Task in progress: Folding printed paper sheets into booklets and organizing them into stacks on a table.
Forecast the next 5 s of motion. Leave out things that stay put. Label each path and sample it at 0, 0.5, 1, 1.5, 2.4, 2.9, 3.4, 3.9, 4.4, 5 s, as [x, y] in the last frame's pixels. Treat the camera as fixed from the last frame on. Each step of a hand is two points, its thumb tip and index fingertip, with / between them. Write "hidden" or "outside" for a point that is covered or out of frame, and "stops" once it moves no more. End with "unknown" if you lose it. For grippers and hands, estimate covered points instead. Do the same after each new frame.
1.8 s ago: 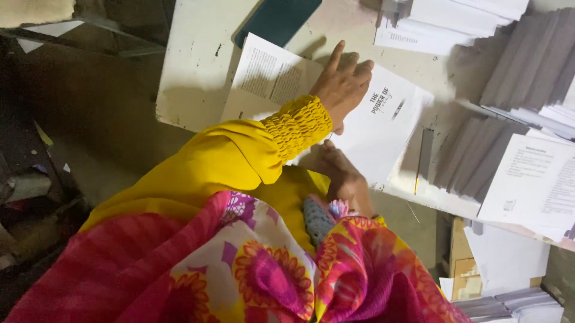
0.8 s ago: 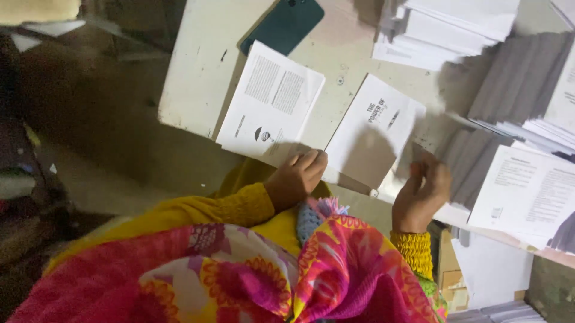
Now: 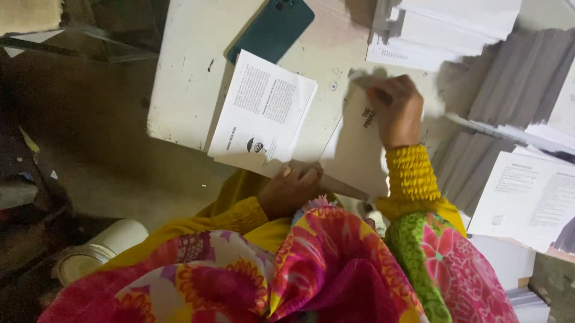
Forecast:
flat metal creasing strip: [367, 82] [385, 123] [405, 148] [421, 169] stops
folded booklet bundle with "The Power of Focus" title page: [361, 139] [373, 132] [372, 139] [378, 138] [271, 118] [266, 112] [304, 126] [361, 154] [387, 164] [393, 160]
left hand: [316, 183]/[320, 175] [343, 118]/[358, 110] [337, 120]/[357, 108] [345, 154]/[338, 133] [214, 143]/[209, 125] [237, 142]/[225, 124] [260, 168]/[253, 138] [308, 195]/[315, 179] [357, 216]/[360, 197] [370, 214]/[373, 197]
right hand: [368, 90]/[367, 86] [353, 128]/[349, 126] [364, 186]/[356, 182] [391, 182]/[392, 158] [293, 140]/[310, 133] [278, 143]/[307, 124] [311, 155]/[322, 138] [359, 175]/[374, 154] [379, 182]/[390, 162] [383, 177]/[390, 160]

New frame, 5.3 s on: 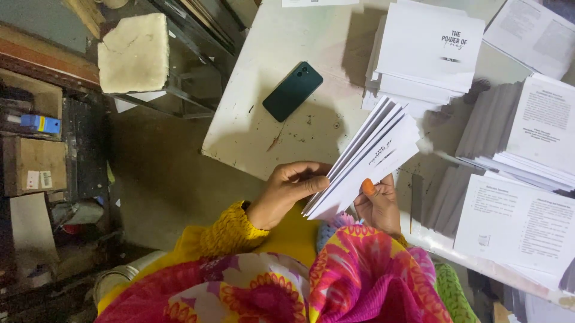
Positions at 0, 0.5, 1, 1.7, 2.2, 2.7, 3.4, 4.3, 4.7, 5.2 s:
dark green smartphone: [293, 92] [293, 92] [293, 92] [293, 92] [293, 92] [293, 92] [293, 92] [293, 92] [293, 92] [275, 66]
folded booklet bundle with "The Power of Focus" title page: [364, 161] [365, 162] [361, 158] [357, 165] [347, 165] [347, 160] [380, 170] [364, 157] stops
folded sheet printed with text: hidden [353, 135] [342, 130] [334, 140] [332, 142] [316, 139] [283, 148] [283, 148] [251, 141] [242, 141]
left hand: [333, 179]/[337, 170] [329, 173]/[331, 165] [317, 169]/[326, 158] [317, 181]/[321, 165] [303, 185]/[299, 172] [289, 176]/[280, 165] [253, 159]/[250, 147] [253, 179]/[251, 172] [235, 176]/[230, 167] [220, 172]/[216, 164]
right hand: [369, 187]/[375, 175] [370, 188]/[375, 175] [366, 189]/[372, 177] [365, 190]/[371, 176] [357, 192]/[360, 177] [363, 192]/[367, 182] [384, 182]/[410, 169] [303, 182]/[306, 173] [288, 163]/[286, 154] [277, 82]/[276, 73]

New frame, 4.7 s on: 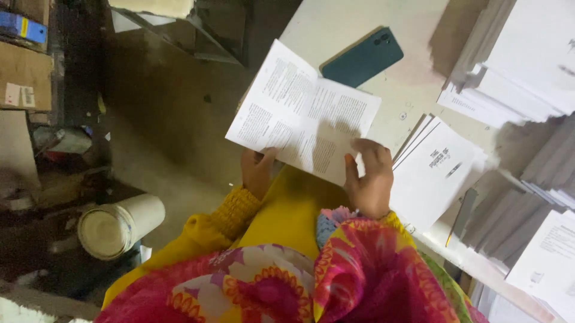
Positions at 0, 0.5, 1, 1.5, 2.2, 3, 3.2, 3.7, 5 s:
dark green smartphone: [362, 58] [352, 24] [344, 10] stops
folded sheet printed with text: [305, 115] [287, 109] [308, 104] [307, 101] [303, 102] [359, 120] [370, 116] stops
left hand: [274, 150]/[268, 137] [255, 140]/[251, 129] [278, 126]/[266, 112] [281, 133]/[259, 126] [278, 134]/[264, 128] [320, 147]/[323, 140] [330, 163]/[334, 144] [336, 143]/[348, 119] [336, 147]/[347, 128]
right hand: [352, 153]/[352, 143] [358, 50]/[358, 36] [305, 130]/[304, 116] [293, 148]/[287, 127] [288, 173]/[279, 157] [364, 122]/[374, 117] [360, 121]/[382, 116] [358, 122]/[382, 114] [357, 137]/[384, 123]

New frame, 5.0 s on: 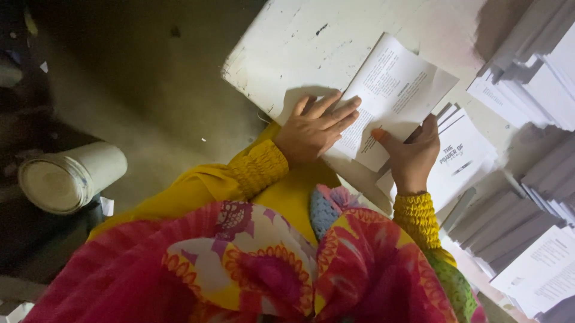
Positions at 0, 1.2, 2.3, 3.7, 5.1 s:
left hand: [339, 133]/[358, 114] [341, 137]/[356, 114] [357, 151]/[356, 113] [344, 137]/[338, 121] [359, 82]/[384, 49]
right hand: [370, 129]/[405, 115] [367, 142]/[420, 107] [369, 140]/[425, 107] [377, 95]/[365, 56] [320, 169]/[308, 154]

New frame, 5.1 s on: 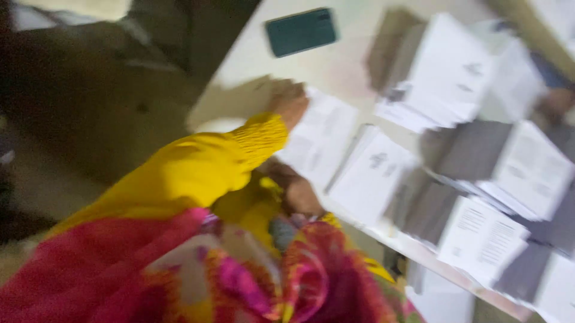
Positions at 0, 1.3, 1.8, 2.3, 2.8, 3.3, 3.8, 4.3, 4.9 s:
flat metal creasing strip: [402, 199] [292, 146] [300, 92] [304, 130] [309, 171] [330, 151] [329, 153] [341, 140] [341, 140]
folded sheet printed with text: [316, 136] [312, 130] [308, 135] [310, 128] [314, 130] [311, 138] [309, 139] [252, 110] [304, 126]
left hand: [295, 120]/[307, 95] [280, 172]/[285, 164] [282, 171]/[284, 161] [277, 123]/[297, 113] [282, 114]/[295, 107] [284, 148]/[277, 132] [288, 150]/[280, 125] [237, 125]/[223, 112] [278, 141]/[274, 129]
right hand: [275, 189]/[262, 178] [298, 153]/[296, 144] [306, 95]/[307, 95] [300, 121]/[297, 117] [318, 146]/[316, 144] [325, 159]/[331, 154] [325, 160]/[330, 155] [337, 144]/[352, 132] [360, 201]/[404, 197]

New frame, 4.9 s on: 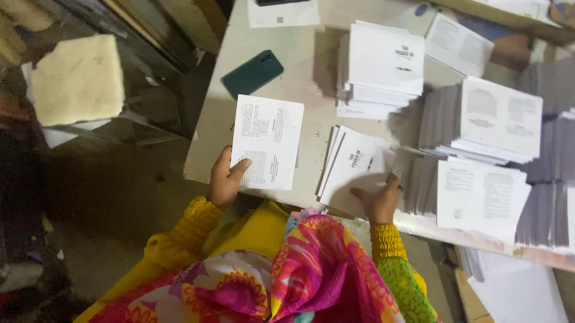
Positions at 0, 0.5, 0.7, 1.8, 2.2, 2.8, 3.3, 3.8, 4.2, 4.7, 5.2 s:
folded booklet bundle with "The Power of Focus" title page: [357, 170] [364, 174] [370, 177] [361, 173] [365, 171] [369, 173] [422, 191] [358, 165] [380, 171] [365, 187] [366, 181]
folded sheet printed with text: [267, 143] [274, 145] [272, 146] [329, 149] [335, 149] [336, 153] [327, 146] hidden hidden hidden hidden
left hand: [249, 160]/[245, 153] [257, 160]/[252, 158] [255, 160]/[250, 157] [316, 181]/[317, 161] [317, 181]/[320, 162] [319, 180]/[326, 161] [292, 164]/[299, 144] [327, 178]/[332, 162] [331, 174]/[336, 160] [347, 181]/[343, 173] [344, 177]/[338, 167]
right hand: [351, 194]/[389, 177] [356, 188]/[376, 184] [369, 189]/[380, 185] [358, 185]/[372, 180] [361, 191]/[378, 185] [367, 192]/[381, 183] [408, 211]/[408, 199] [360, 182]/[371, 166] [380, 186]/[402, 170] [359, 193]/[386, 192] [355, 188]/[374, 183]

